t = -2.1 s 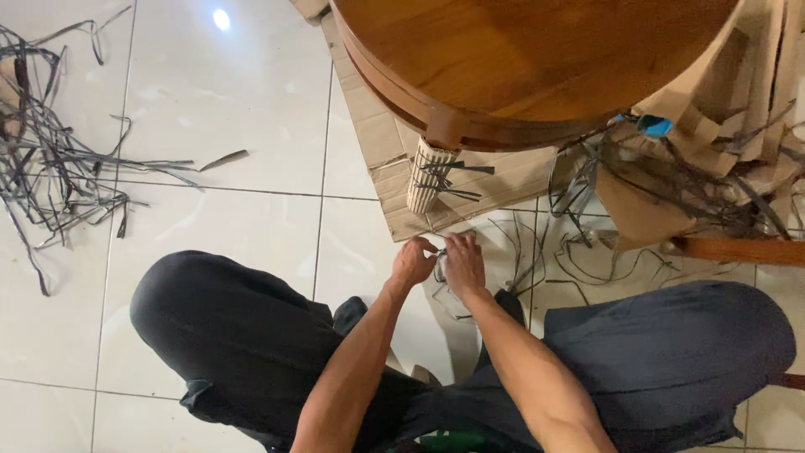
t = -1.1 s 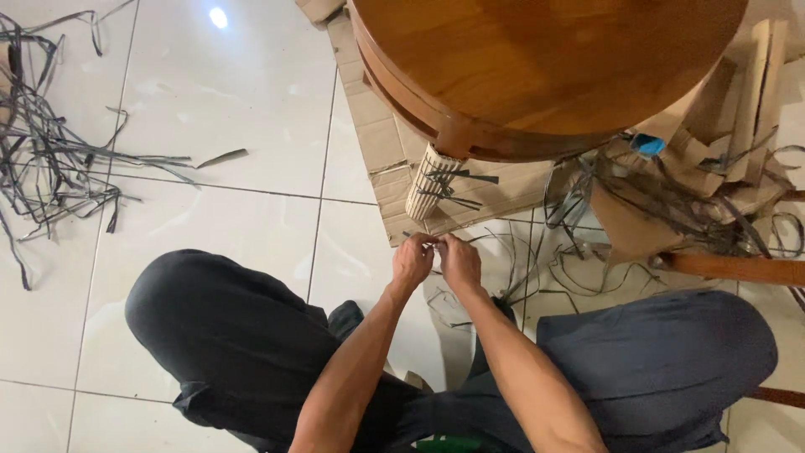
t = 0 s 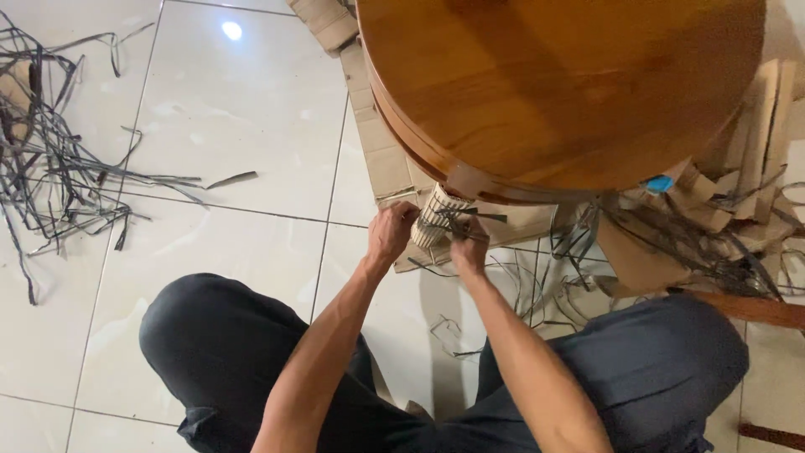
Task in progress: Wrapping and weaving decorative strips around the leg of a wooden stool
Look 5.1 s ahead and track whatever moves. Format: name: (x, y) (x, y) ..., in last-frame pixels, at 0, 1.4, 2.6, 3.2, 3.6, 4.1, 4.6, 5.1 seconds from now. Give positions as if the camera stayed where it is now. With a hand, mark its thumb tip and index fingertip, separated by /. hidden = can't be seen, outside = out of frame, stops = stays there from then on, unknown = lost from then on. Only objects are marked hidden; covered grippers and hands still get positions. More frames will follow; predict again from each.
dark plastic tying strip: (434, 225) (425, 262) (431, 260) (433, 252) (433, 258) (434, 257) (431, 255) (433, 250)
left hand: (417, 213)/(418, 217) (432, 252)/(428, 251) (425, 254)/(424, 257) (413, 219)/(415, 217) (404, 222)/(405, 223) (431, 233)/(430, 235) (428, 233)/(427, 237) (433, 244)/(430, 245)
right hand: (453, 224)/(454, 226) (425, 276)/(425, 276) (430, 244)/(428, 251) (435, 246)/(431, 255) (436, 243)/(431, 254) (436, 243)/(432, 254) (436, 247)/(431, 259) (440, 252)/(435, 254)

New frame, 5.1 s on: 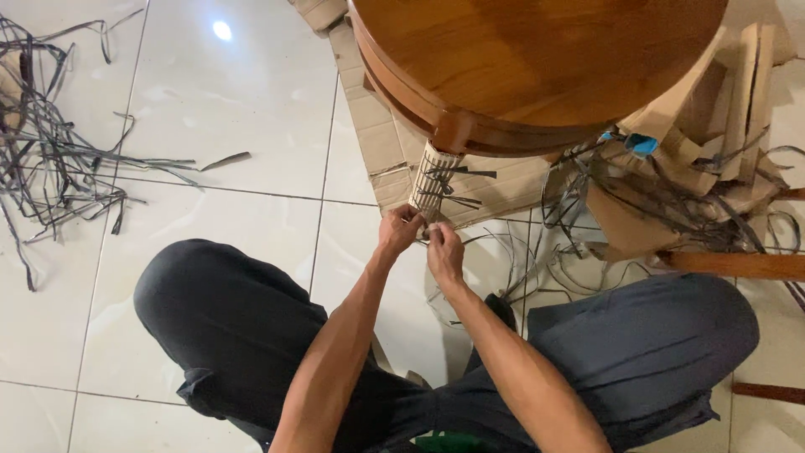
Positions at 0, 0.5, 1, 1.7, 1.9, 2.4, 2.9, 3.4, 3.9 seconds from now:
right hand: (432, 227)/(427, 230) (422, 238)/(408, 236) (425, 229)/(434, 223) (428, 231)/(424, 239) (439, 222)/(432, 230) (446, 204)/(438, 211) (436, 222)/(430, 223) (435, 217)/(434, 217) (438, 216)/(439, 218)

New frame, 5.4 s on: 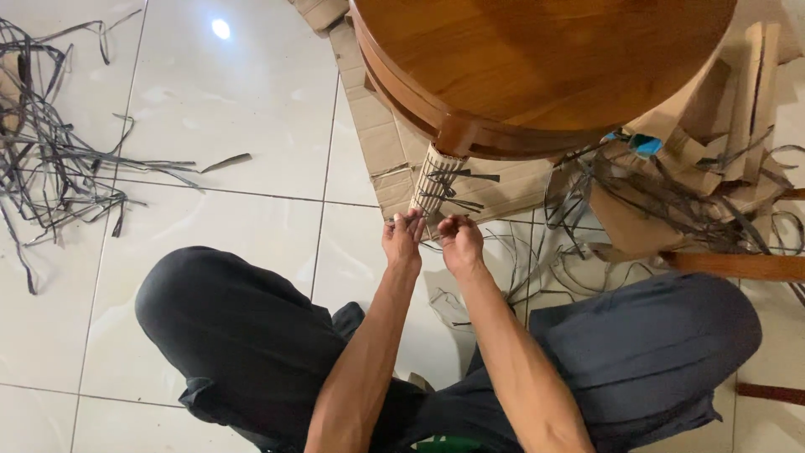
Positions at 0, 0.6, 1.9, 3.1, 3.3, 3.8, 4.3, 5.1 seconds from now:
dark plastic tying strip: (430, 223) (431, 210) (440, 206) (432, 217) stops
left hand: (395, 213)/(398, 219) (405, 197)/(406, 203) (430, 210)/(427, 214) stops
right hand: (461, 216)/(461, 217) (472, 192)/(474, 192) (452, 204)/(454, 211) (443, 211)/(449, 203) (440, 211)/(440, 219) (436, 213)/(437, 226) (453, 208)/(452, 216) (440, 215)/(441, 219)

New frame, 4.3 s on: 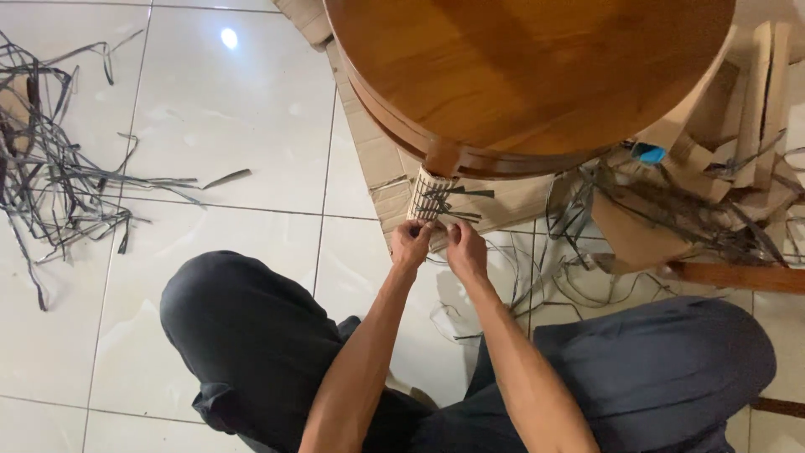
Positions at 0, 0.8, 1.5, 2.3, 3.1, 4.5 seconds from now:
right hand: (450, 222)/(451, 230) (438, 231)/(438, 234) (433, 222)/(434, 221) (430, 224)/(428, 221) (430, 226)/(427, 223) (433, 223)/(435, 222)

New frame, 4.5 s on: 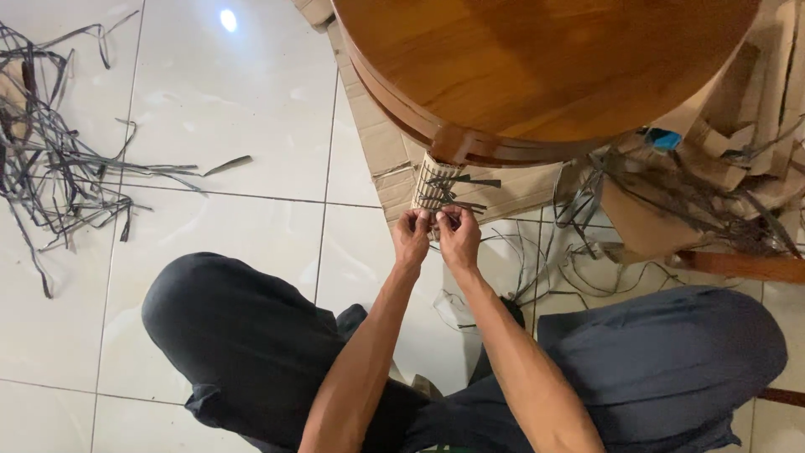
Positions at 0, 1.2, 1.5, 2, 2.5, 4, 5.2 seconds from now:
dark plastic tying strip: (433, 214) (435, 192) stops
dark plastic tying strip: hidden hidden hidden hidden (539, 265) (441, 202) (432, 197)
left hand: (424, 212)/(426, 215) (570, 409)/(579, 424) outside (554, 387)/(568, 383) (478, 303)/(481, 301) (404, 187)/(403, 186) (407, 180)/(414, 180)
right hand: (439, 214)/(440, 212) (438, 249)/(439, 249) (457, 241)/(455, 238) (488, 240)/(497, 221) (521, 260)/(548, 264) (473, 194)/(468, 199) (450, 199)/(453, 203)

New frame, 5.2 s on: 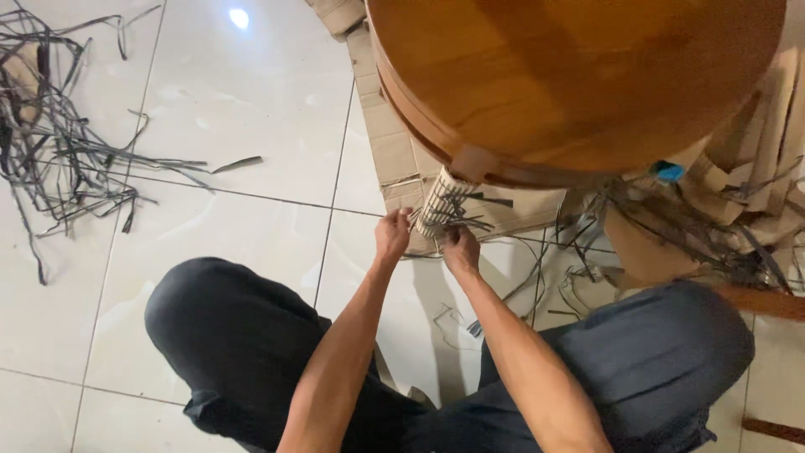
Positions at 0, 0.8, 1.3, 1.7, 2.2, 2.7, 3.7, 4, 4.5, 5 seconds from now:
dark plastic tying strip: (429, 228) (430, 245) (426, 252) (427, 262) (424, 261) (424, 264) (430, 257) (429, 259) (437, 254) (429, 253)
left hand: (405, 210)/(412, 210) (412, 228)/(412, 240) (412, 246)/(413, 249) (411, 248)/(412, 250) (416, 251)/(414, 251) (421, 248)/(421, 250) (428, 251)/(426, 251) (426, 251)/(426, 249) (435, 250)/(433, 245) (422, 245)/(425, 251)
right hand: (447, 231)/(450, 234) (444, 251)/(442, 253) (449, 257)/(445, 259) (451, 266)/(445, 268) (442, 272)/(436, 271) (427, 273)/(421, 271) (434, 257)/(431, 262) (428, 264)/(426, 270) (442, 245)/(440, 249) (432, 248)/(431, 250)

